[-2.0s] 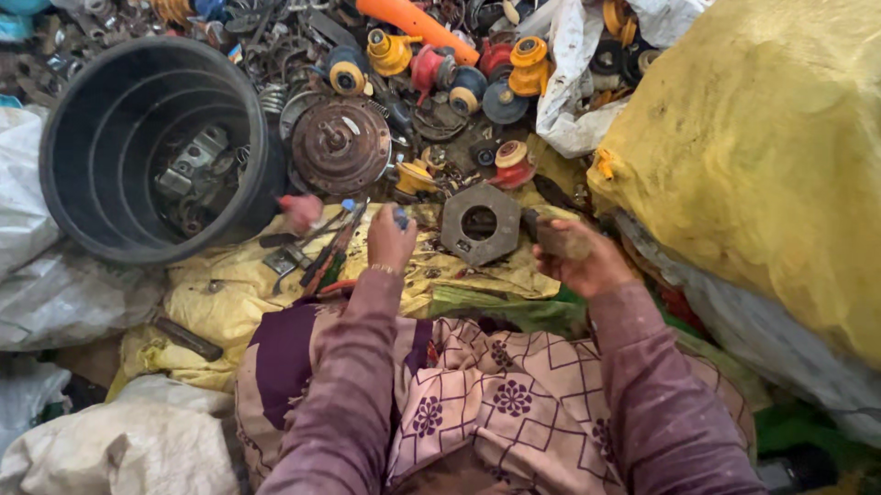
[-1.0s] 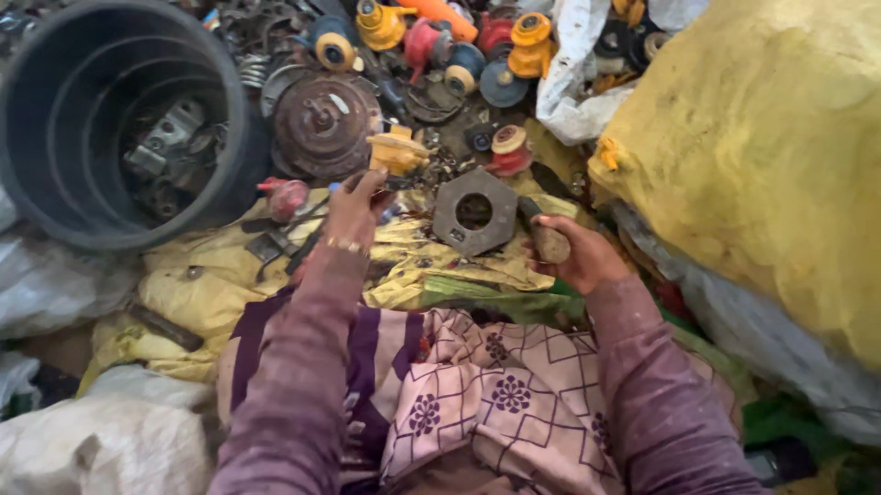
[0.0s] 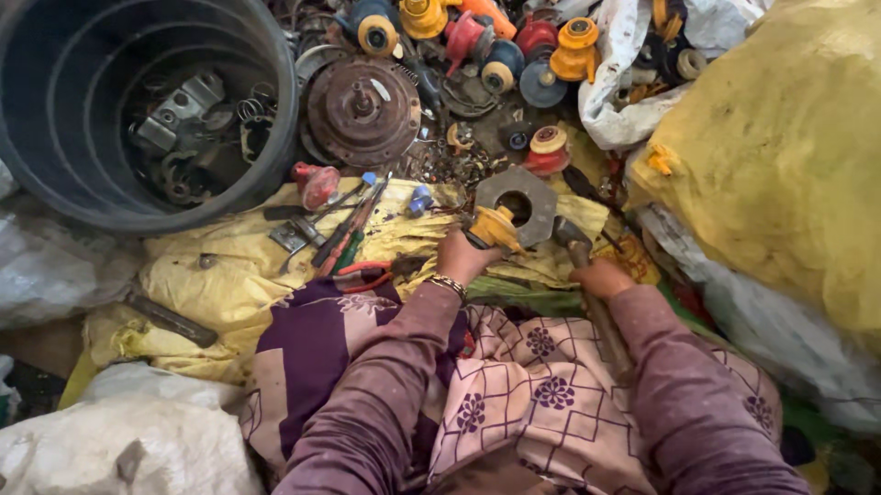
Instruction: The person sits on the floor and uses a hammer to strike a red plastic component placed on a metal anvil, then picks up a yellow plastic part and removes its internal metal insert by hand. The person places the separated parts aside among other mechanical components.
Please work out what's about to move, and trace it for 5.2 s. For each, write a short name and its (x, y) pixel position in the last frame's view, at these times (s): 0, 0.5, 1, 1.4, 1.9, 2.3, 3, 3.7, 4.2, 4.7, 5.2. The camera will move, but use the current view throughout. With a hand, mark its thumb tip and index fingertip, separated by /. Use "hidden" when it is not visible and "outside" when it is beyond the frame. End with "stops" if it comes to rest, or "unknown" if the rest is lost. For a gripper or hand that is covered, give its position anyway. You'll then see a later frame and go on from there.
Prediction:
hammer with wooden handle: (589, 275) (577, 222) (644, 257) (598, 213) (599, 198) (525, 235) (577, 211) (581, 214) (521, 247) (552, 226) (777, 234)
right hand: (565, 273)/(578, 276) (566, 245)/(574, 242) (576, 269)/(583, 248) (586, 257)/(590, 262) (593, 242)/(600, 253) (535, 266)/(555, 269) (573, 250)/(579, 255) (576, 250)/(590, 247) (533, 273)/(559, 273) (550, 259)/(571, 259) (658, 265)/(653, 251)

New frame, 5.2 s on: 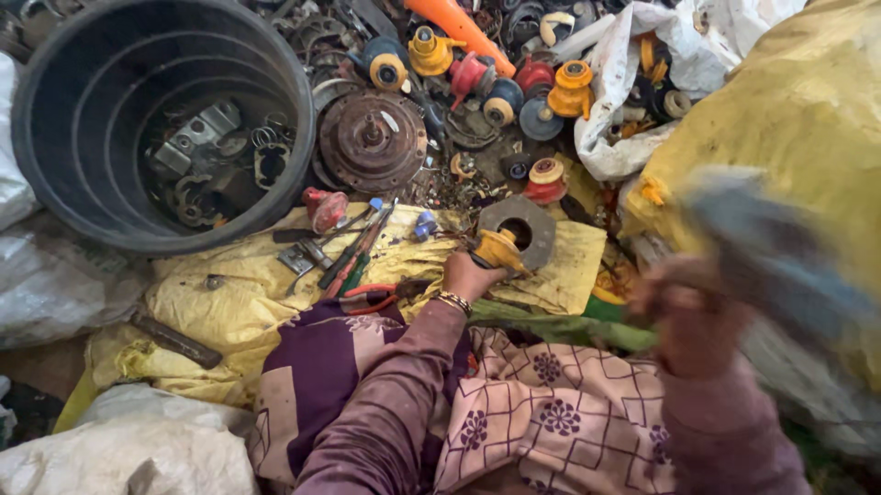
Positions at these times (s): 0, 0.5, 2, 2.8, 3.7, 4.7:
hammer with wooden handle: (764, 261) (628, 227) (526, 260) (571, 225) (623, 252) (675, 228)
yellow regulator housing: (498, 250) (495, 249) (482, 242) (490, 251) stops
left hand: (509, 273)/(490, 267) (509, 269)/(486, 262) (501, 271)/(477, 260) (501, 274)/(481, 251) (502, 278)/(479, 264) (501, 277)/(480, 263)
right hand: (654, 290)/(648, 276) (612, 273)/(617, 267) (532, 285)/(545, 283) (571, 268)/(578, 263) (565, 285)/(577, 276) (625, 270)/(620, 269)

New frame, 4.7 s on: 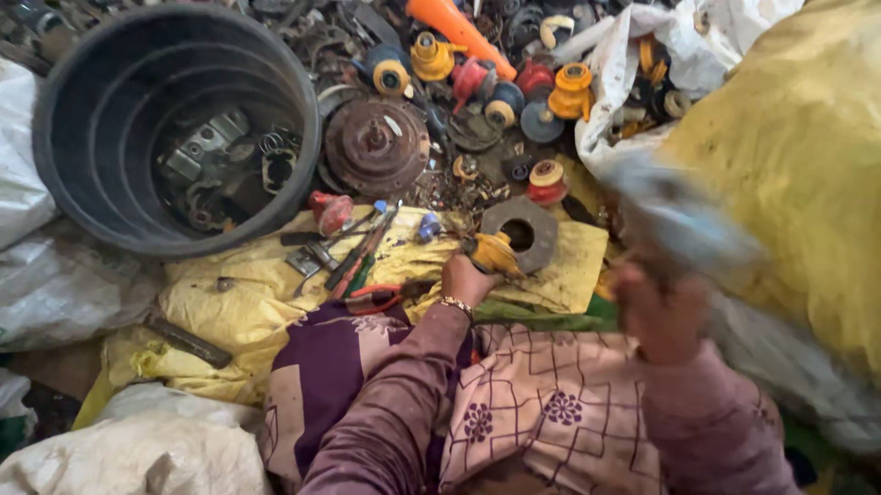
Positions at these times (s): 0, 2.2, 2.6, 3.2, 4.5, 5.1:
hammer with wooden handle: (674, 227) (556, 274) stops
yellow regulator housing: (493, 254) (457, 274) stops
yellow regulator cap: hidden hidden hidden (438, 129) outside hidden
right hand: (626, 269)/(621, 268) (533, 329)/(530, 300) (537, 362)/(529, 319) (531, 314)/(524, 295) (580, 220)/(583, 217) (559, 246)/(563, 244)

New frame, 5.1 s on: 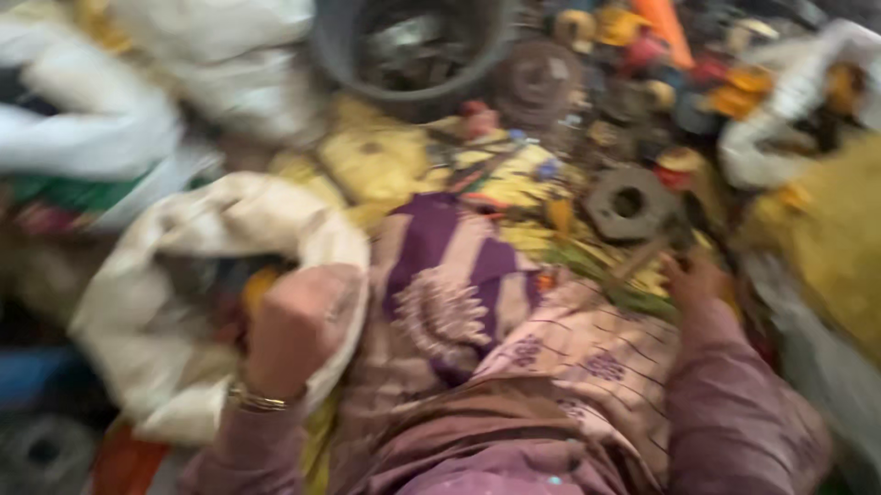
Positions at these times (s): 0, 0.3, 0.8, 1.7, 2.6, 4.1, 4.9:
yellow regulator housing: (559, 216) (559, 216) (588, 230) (656, 262) (655, 259) (666, 274) (655, 257)
black rubber diaphragm with metal disc: hidden hidden hidden (642, 278) (641, 271) (660, 286) (646, 261)
left hand: (363, 289)/(359, 272) (567, 215)/(551, 204) (545, 259)/(542, 208) (641, 303)/(664, 226) (641, 285)/(647, 240) (628, 311)/(641, 297) (651, 302)/(651, 259)
right hand: (659, 244)/(663, 247) (656, 243)/(658, 251) (652, 255)/(647, 258) (674, 246)/(618, 240) (677, 252)/(627, 249) (705, 250)/(647, 247) (695, 244)/(641, 244)

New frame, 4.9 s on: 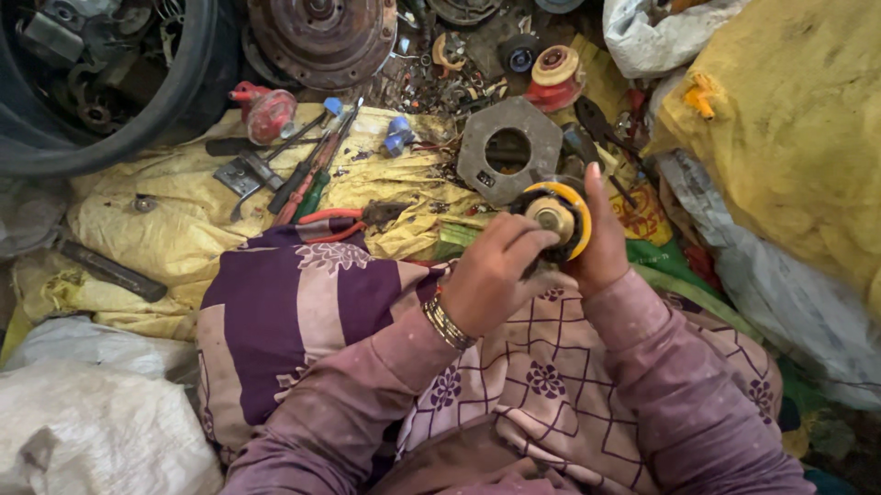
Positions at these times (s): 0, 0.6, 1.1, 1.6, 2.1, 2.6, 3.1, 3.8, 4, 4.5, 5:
yellow regulator housing: (557, 221) (555, 216) (559, 214) (545, 208) (541, 215) (544, 220) (559, 216) (560, 225) (550, 228) (558, 221) (570, 223)
black rubber diaphragm with metal disc: (549, 223) (540, 216) (548, 217) (535, 205) (529, 216) (537, 226) (556, 223) (556, 223) (547, 216) (557, 222) (568, 216)
left hand: (566, 286)/(552, 235) (541, 249)/(536, 236) (537, 261)/(544, 250) (521, 222)/(510, 217) (538, 256)/(511, 240) (553, 276)/(530, 272) (551, 276)/(520, 253) (537, 254)/(538, 246) (536, 234)/(529, 228) (551, 277)/(558, 265) (518, 222)/(528, 196)
right hand: (601, 171)/(542, 187) (589, 173)/(547, 182) (595, 180)/(563, 183) (583, 177)/(561, 183) (571, 186)/(549, 194) (576, 174)/(560, 195) (592, 169)/(558, 178) (574, 197)/(545, 201) (549, 204)/(539, 226) (574, 193)/(546, 196) (586, 189)/(548, 213)

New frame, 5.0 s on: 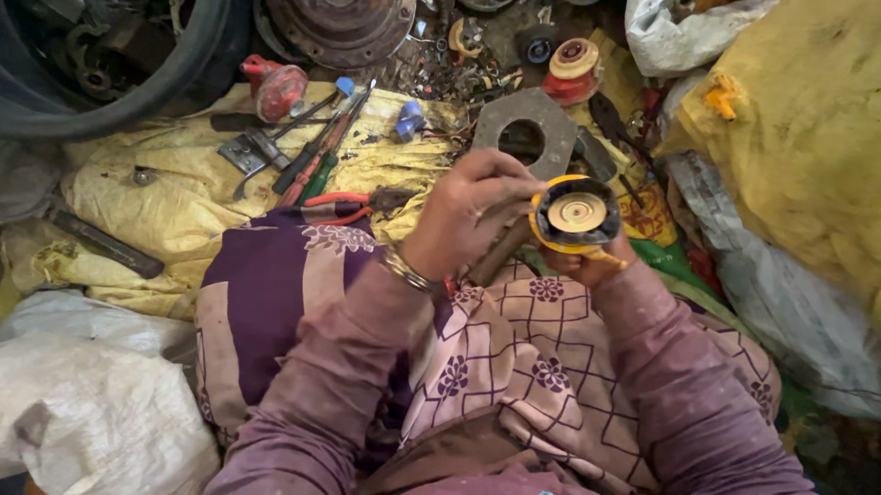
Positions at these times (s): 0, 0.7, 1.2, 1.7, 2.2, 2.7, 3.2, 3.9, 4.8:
yellow regulator housing: (575, 220) (570, 247) (576, 253) (623, 212) (607, 219) (610, 235) (619, 248) (628, 241) (595, 193)
black rubber diaphragm with metal disc: (577, 212) (570, 239) (578, 245) (474, 187) (476, 156) (478, 163) (471, 169) (485, 170) (456, 162)
left hand: (530, 215)/(542, 189) (527, 255)/(540, 251) (532, 267)/(555, 253) (448, 173)/(453, 173) (427, 141)/(443, 139) (424, 146)/(443, 142) (423, 149)/(440, 148) (426, 155)/(446, 152) (400, 147)/(423, 141)
right hand: (593, 187)/(554, 209) (534, 268)/(529, 238) (524, 267)/(516, 239) (634, 187)/(600, 195) (621, 184)/(592, 183) (597, 176)/(561, 196) (595, 186)/(553, 215) (623, 177)/(577, 202) (620, 179)/(578, 162)

